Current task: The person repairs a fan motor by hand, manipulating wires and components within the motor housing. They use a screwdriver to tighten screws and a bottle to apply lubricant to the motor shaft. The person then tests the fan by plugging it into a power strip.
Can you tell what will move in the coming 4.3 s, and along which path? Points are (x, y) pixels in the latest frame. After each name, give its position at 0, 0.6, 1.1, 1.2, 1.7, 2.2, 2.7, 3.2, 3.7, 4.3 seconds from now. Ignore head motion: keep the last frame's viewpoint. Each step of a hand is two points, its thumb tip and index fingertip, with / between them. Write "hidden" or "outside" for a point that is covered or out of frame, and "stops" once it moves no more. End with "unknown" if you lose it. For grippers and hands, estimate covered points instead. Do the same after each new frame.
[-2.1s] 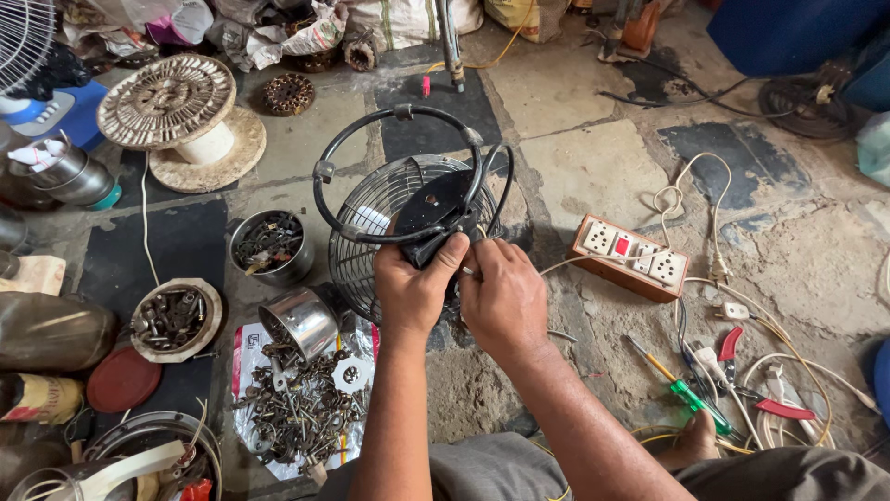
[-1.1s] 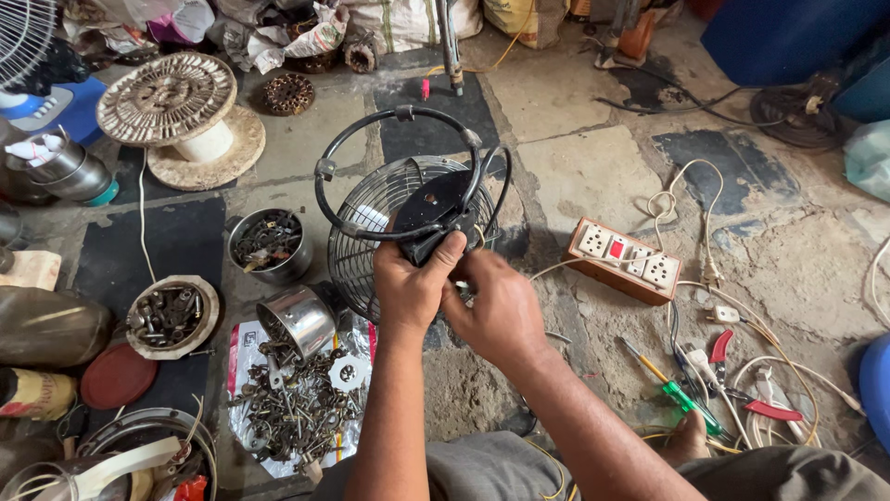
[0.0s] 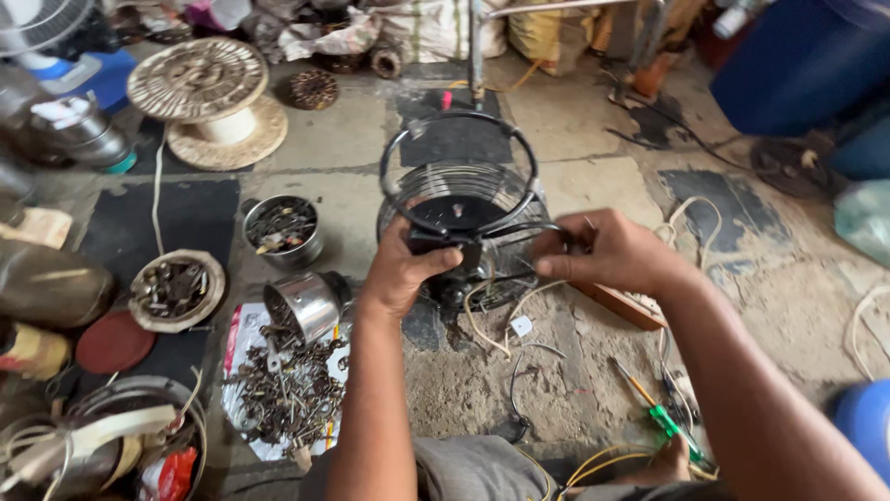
black table fan with wire cage and ring base: (459, 230) (473, 229) (490, 267) (491, 270) (478, 293) (475, 299) (453, 297) stops
yellow-handled screwdriver: hidden (577, 264) (504, 340) (483, 359) (501, 430) (497, 312) (449, 273) (438, 269) (432, 265) (448, 277)
left hand: (460, 257)/(446, 208) (402, 219)/(421, 193) (409, 236)/(409, 200) (407, 236)/(396, 199) (433, 257)/(402, 224) (433, 261)/(401, 224) (396, 249)/(370, 206) stops
right hand: (543, 266)/(540, 248) (578, 163)/(545, 175) (491, 266)/(489, 279) (465, 283)/(462, 294) (493, 399)/(468, 370) (511, 340)/(502, 308) (464, 293)/(453, 262) (448, 291)/(442, 263) (445, 294)/(440, 264) (436, 285)/(445, 274)

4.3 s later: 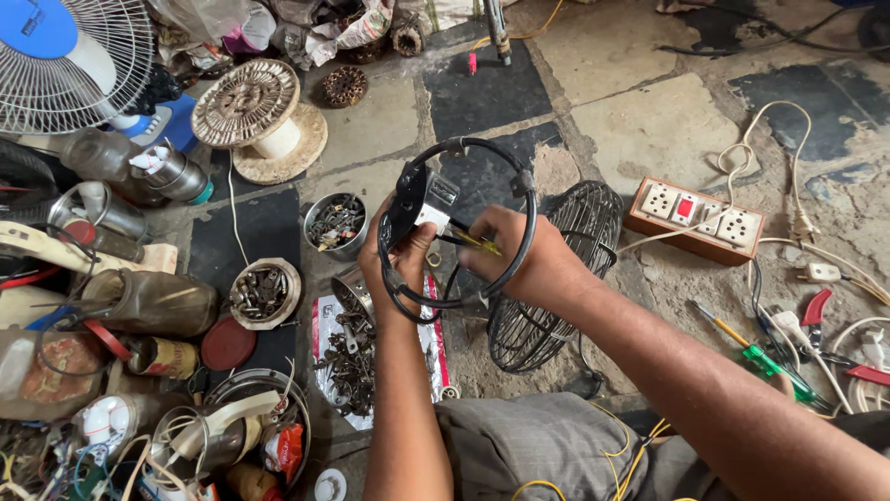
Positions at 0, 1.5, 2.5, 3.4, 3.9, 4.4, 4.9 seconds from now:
yellow-handled screwdriver: (483, 244) (470, 236) (474, 238) (473, 236) (474, 233) (494, 205) (462, 153)
left hand: (433, 224)/(399, 194) (439, 221)/(406, 191) (441, 221)/(408, 189) (439, 220)/(400, 201) (439, 220)/(400, 201) (443, 216)/(406, 186) (453, 212)/(426, 194)
right hand: (471, 254)/(479, 242) (474, 249)/(492, 250) (475, 248)/(489, 245) (477, 241)/(491, 243) (478, 241)/(487, 236) (509, 219)/(512, 213) (455, 157)/(447, 173)

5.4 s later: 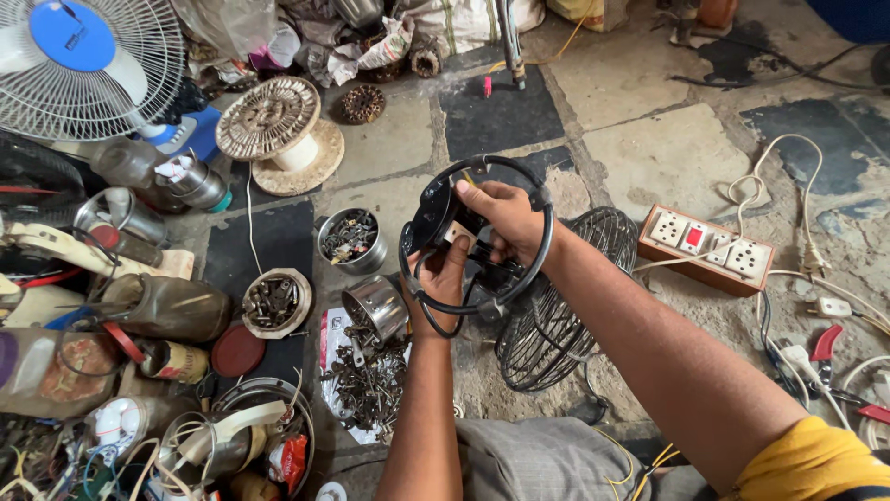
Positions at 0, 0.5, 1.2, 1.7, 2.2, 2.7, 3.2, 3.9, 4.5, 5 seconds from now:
yellow-handled screwdriver: (469, 178) (506, 261) (489, 260) (485, 261) (483, 257) (477, 253) (478, 244) (486, 245) stops
left hand: (464, 237)/(461, 235) (456, 237)/(450, 245) (459, 243)/(434, 236) (457, 242)/(433, 233) (458, 243)/(438, 233) (456, 239)/(431, 231) (462, 238)/(441, 222) stops
right hand: (462, 185)/(463, 198) (507, 276)/(494, 246) (495, 273)/(485, 246) (495, 276)/(489, 254) (498, 261)/(486, 252) (496, 275)/(488, 252) (494, 255)/(500, 256) (496, 255)/(500, 246) (509, 259)/(511, 253) (502, 268)/(512, 261)

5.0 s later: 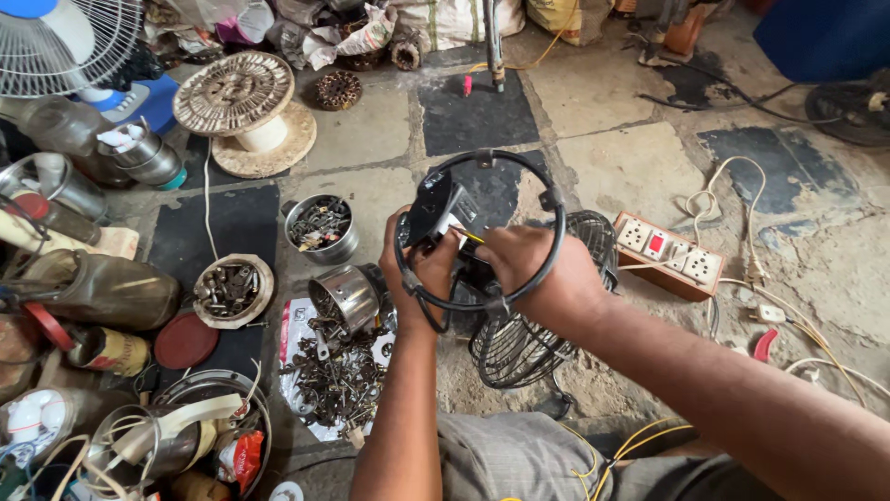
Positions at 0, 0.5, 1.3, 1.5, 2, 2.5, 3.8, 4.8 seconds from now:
black table fan with wire cage and ring base: (495, 270) (493, 267) (484, 267) (483, 266) (484, 267) (488, 262) (492, 268) (525, 252)
yellow-handled screwdriver: (474, 238) (470, 235) (480, 248) (474, 248) (472, 251) (469, 244) (507, 234) (610, 215)
left hand: (451, 228)/(429, 208) (451, 226)/(426, 207) (444, 224)/(440, 236) (444, 223)/(441, 233) (445, 222)/(441, 227) (446, 221)/(440, 222) (451, 226)/(444, 223) (484, 325)/(469, 307)
right hand: (487, 258)/(496, 252) (481, 257)/(486, 245) (507, 266)/(495, 243) (493, 265)/(488, 245) (497, 269)/(488, 249) (490, 257)/(489, 249) (500, 247)/(513, 247) (597, 245)/(595, 235)

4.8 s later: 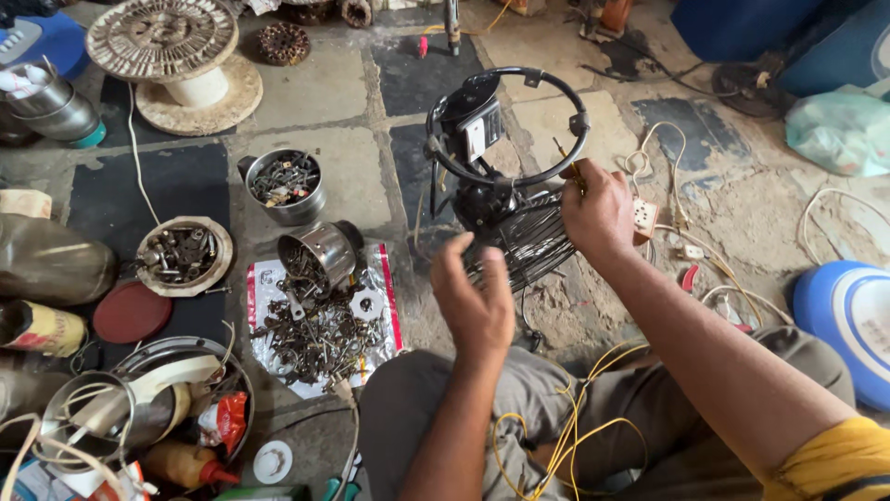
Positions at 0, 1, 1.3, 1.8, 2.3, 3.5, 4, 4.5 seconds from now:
black table fan with wire cage and ring base: (508, 195) (535, 180) (545, 175) (491, 187) (475, 181) (501, 179) (518, 181) (469, 216)
yellow-handled screwdriver: (572, 167) (570, 262) (598, 316) stops
left hand: (487, 253)/(470, 239) (565, 246)/(543, 174) (564, 263)/(548, 195) (505, 254)/(492, 190) (465, 212)/(464, 193) (537, 222)/(558, 166) (596, 254)/(612, 194) (551, 272)/(544, 218)
right hand: (574, 184)/(571, 176) (630, 276)/(616, 261) (618, 251)/(635, 216) (561, 227)/(569, 171) (565, 192)/(552, 168) (595, 299)/(594, 288) (596, 228)/(595, 206) (495, 192)/(493, 190)

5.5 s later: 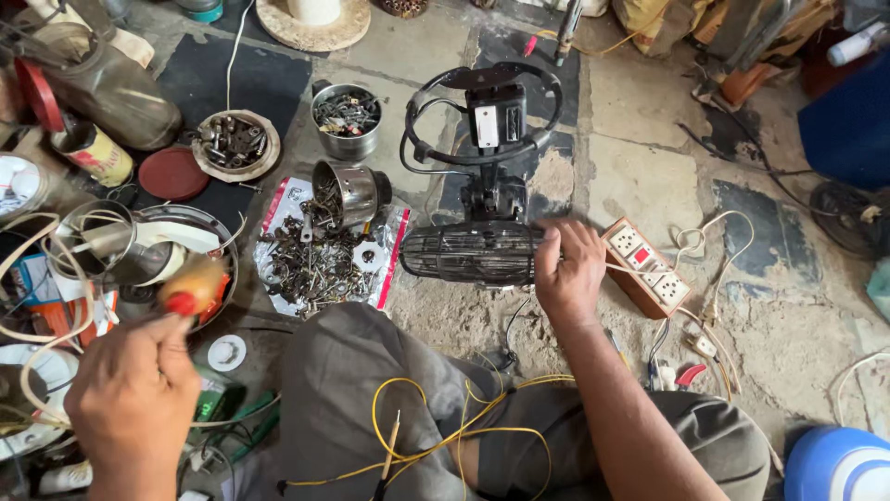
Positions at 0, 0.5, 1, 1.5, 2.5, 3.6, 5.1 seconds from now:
black table fan with wire cage and ring base: (487, 195) (520, 182) (531, 195) (538, 196) (537, 200) (545, 192) (542, 192)
oil bottle with red nozzle: (195, 285) (580, 212) (552, 223) (600, 222) (578, 220) (600, 209) (593, 211)
left hand: (182, 313)/(170, 329) (557, 204)/(544, 199) (513, 217)/(518, 187) (509, 204)/(517, 179) (508, 214)/(516, 194) (513, 207)/(521, 188) (512, 206)/(520, 187)
right hand: (552, 232)/(546, 223) (568, 232)/(620, 197) (567, 246)/(571, 213) (610, 244)/(616, 202) (601, 236)/(590, 199) (626, 226)/(613, 188) (616, 225)/(608, 189)

